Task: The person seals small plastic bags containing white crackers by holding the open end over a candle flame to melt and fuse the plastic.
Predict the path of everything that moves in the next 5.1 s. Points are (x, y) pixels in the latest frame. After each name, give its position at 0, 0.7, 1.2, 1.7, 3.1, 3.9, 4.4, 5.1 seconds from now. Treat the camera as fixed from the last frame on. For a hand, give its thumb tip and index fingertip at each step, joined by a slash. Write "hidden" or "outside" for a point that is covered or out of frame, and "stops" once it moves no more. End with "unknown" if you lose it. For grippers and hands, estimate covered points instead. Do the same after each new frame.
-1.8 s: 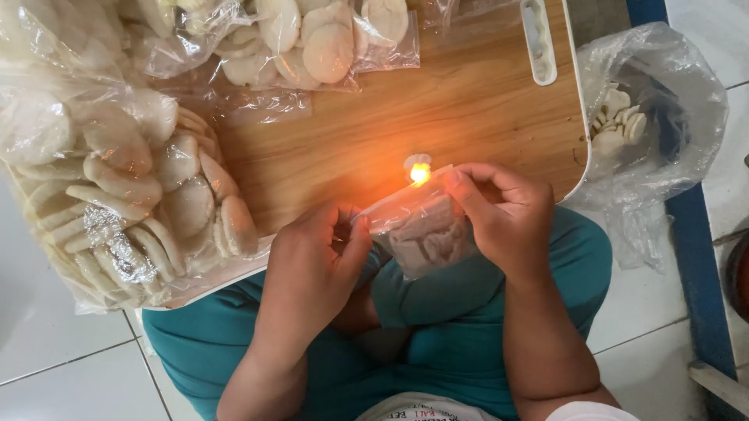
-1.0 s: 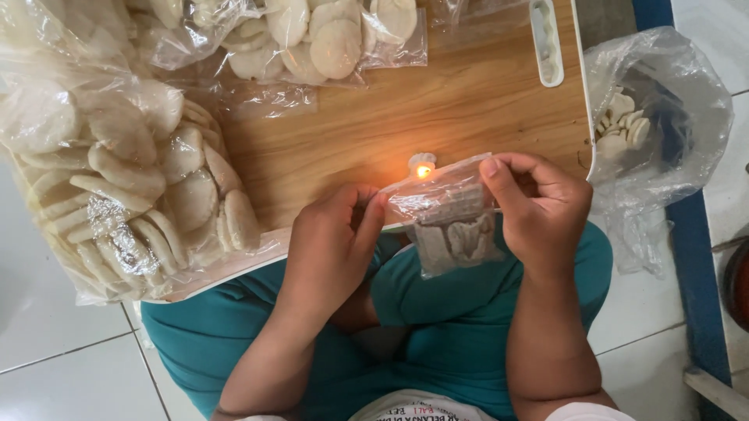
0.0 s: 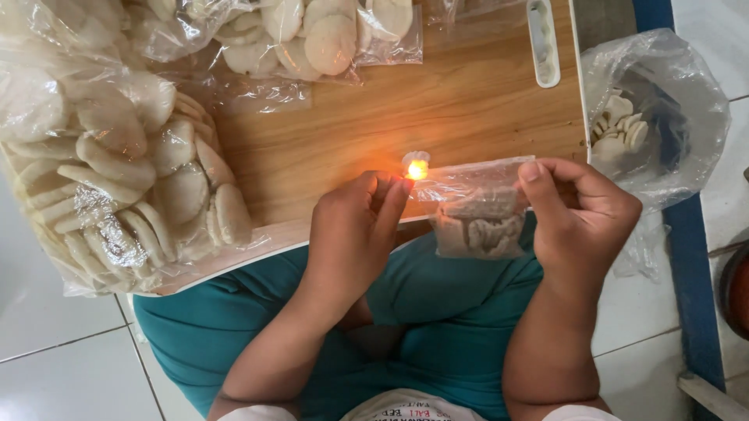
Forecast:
small clear plastic bag of white crackers: (477, 213) (459, 278) (479, 264) (454, 293) (426, 259) (408, 225) (419, 233) (434, 228)
left hand: (407, 190)/(391, 208) (444, 298)/(441, 290) (430, 283)/(429, 272) (428, 297)/(444, 289) (423, 231)/(421, 245) (356, 174)/(369, 185) (360, 181)/(380, 179) (391, 192)/(406, 216)
right hand: (528, 171)/(533, 169) (473, 269)/(479, 261) (527, 257)/(535, 248) (509, 329)/(490, 334) (450, 233)/(454, 242) (485, 181)/(477, 180) (475, 189)/(462, 193) (464, 166)/(464, 164)

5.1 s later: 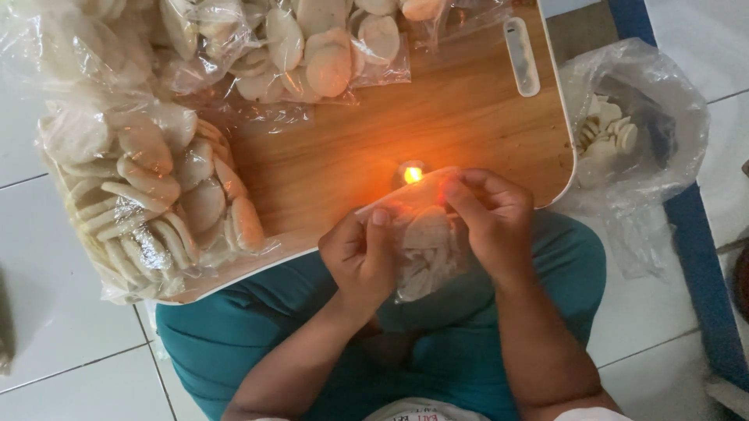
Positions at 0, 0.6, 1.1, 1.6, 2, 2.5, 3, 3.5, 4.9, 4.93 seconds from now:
small clear plastic bag of white crackers: (424, 237) (470, 239) (481, 247) (472, 245) (459, 244) (417, 253) (386, 274) (454, 252) (434, 334) (439, 342)
left hand: (379, 205)/(396, 227) (415, 201)/(425, 238) (423, 204)/(435, 232) (412, 204)/(417, 238) (400, 204)/(413, 225) (361, 190)/(370, 224) (342, 218)/(348, 253) (391, 198)/(395, 223) (425, 339)/(427, 321) (429, 347)/(431, 328)
right hand: (449, 180)/(449, 178) (505, 168)/(502, 181) (537, 186)/(539, 200) (521, 180)/(521, 196) (505, 174)/(509, 195) (452, 179)/(452, 200) (409, 198)/(414, 223) (497, 183)/(492, 201) (484, 300)/(489, 294) (482, 315)/(482, 296)

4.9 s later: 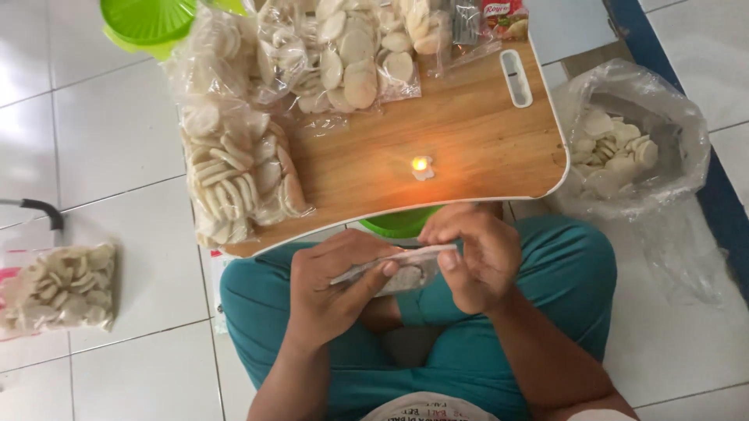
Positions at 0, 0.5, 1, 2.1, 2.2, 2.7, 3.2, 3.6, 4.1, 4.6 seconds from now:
small clear plastic bag of white crackers: (404, 268) (391, 352) (380, 367) (374, 352) (377, 348) (380, 351) (368, 349) (342, 330) (342, 324) (337, 309)
left hand: (395, 269)/(397, 254) (377, 329)/(377, 324) (400, 388)/(369, 318) (383, 279)/(395, 260) (369, 302)/(399, 280) (387, 332)/(374, 345) (355, 323)/(370, 319) (345, 328)/(341, 297) (319, 302)/(335, 317) (296, 296)/(315, 326)
right hand: (438, 253)/(440, 239) (411, 332)/(412, 323) (404, 356)/(400, 358) (379, 321)/(375, 312) (373, 307)/(375, 308) (356, 308)/(373, 319) (346, 312)/(358, 315) (348, 314)/(356, 319) (352, 307)/(349, 315) (364, 288)/(364, 277)

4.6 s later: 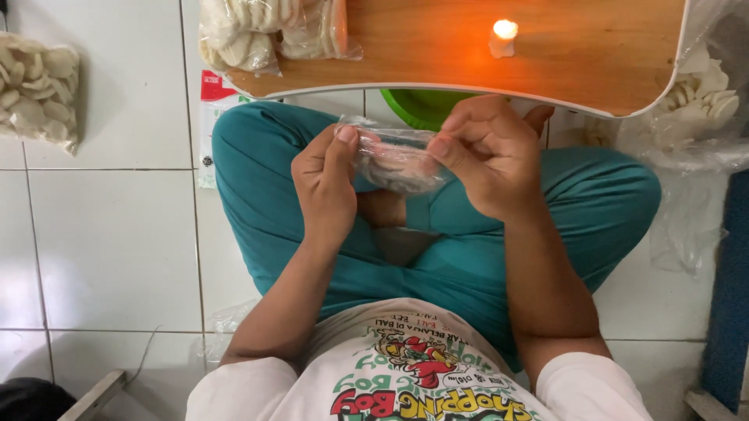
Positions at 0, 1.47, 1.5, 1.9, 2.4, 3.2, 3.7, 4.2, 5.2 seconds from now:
small clear plastic bag of white crackers: (396, 159) (429, 212) (431, 212) (436, 213) (439, 217) (446, 238) (444, 221) (428, 175) (508, 99)
left hand: (347, 125)/(361, 173) (431, 181)/(413, 191) (434, 186)/(414, 191) (434, 189)/(429, 194) (438, 192)/(440, 182) (438, 208)/(449, 212) (419, 176)/(429, 189) (405, 161)/(386, 132) (469, 93)/(479, 74)
right hand: (435, 141)/(441, 126) (427, 144)/(437, 176) (429, 144)/(440, 176) (440, 140)/(444, 170) (444, 143)/(441, 174) (458, 207)/(457, 206) (435, 184)/(437, 198) (456, 172)/(447, 156) (535, 114)/(551, 102)

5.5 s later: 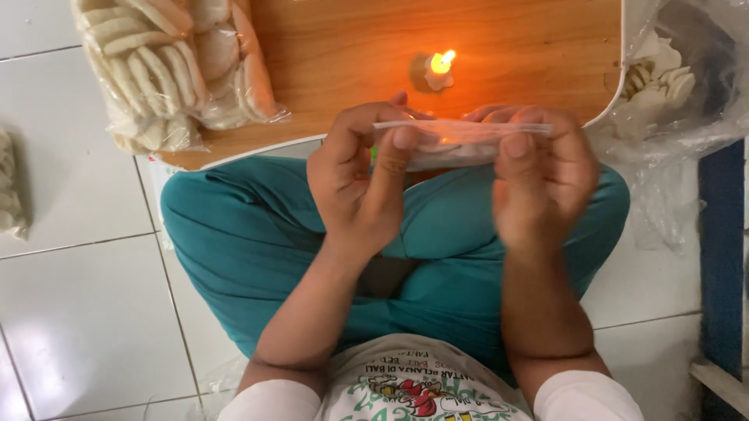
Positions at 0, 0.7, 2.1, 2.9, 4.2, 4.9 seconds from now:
small clear plastic bag of white crackers: (455, 143) (425, 109) (440, 99) (473, 105) (480, 107) (473, 106)
left hand: (408, 134)/(406, 123) (374, 72)/(384, 89) (400, 75)/(399, 77) (425, 66)/(435, 78) (430, 65)/(444, 95) (422, 69)/(436, 89)
right hand: (511, 144)/(515, 126) (467, 77)/(464, 97) (484, 75)/(486, 78) (522, 65)/(523, 74) (536, 66)/(536, 75) (529, 60)/(530, 69)

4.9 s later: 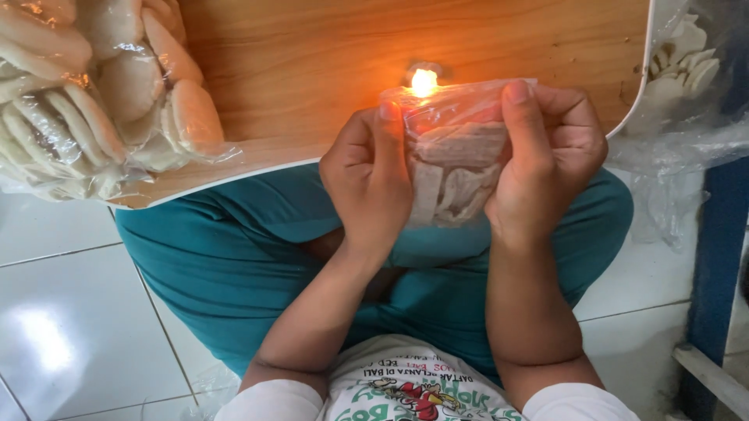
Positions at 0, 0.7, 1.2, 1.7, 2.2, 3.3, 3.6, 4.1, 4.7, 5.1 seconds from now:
small clear plastic bag of white crackers: (454, 153) (444, 152) (455, 158) (466, 162) (458, 165) (429, 418) outside outside outside outside
left hand: (388, 113)/(408, 132) (375, 114)/(395, 136) (387, 122)/(405, 147) (398, 129)/(404, 162) (390, 135)/(393, 170) outside outside outside (448, 393)/(455, 380) (446, 393)/(453, 380)
right hand: (523, 96)/(525, 105) (509, 93)/(515, 103) (524, 101)/(527, 110) (536, 105)/(547, 110) (527, 103)/(535, 112) (467, 388)/(497, 400) outside outside/(475, 399) (486, 368)/(459, 398) (470, 350)/(459, 388)

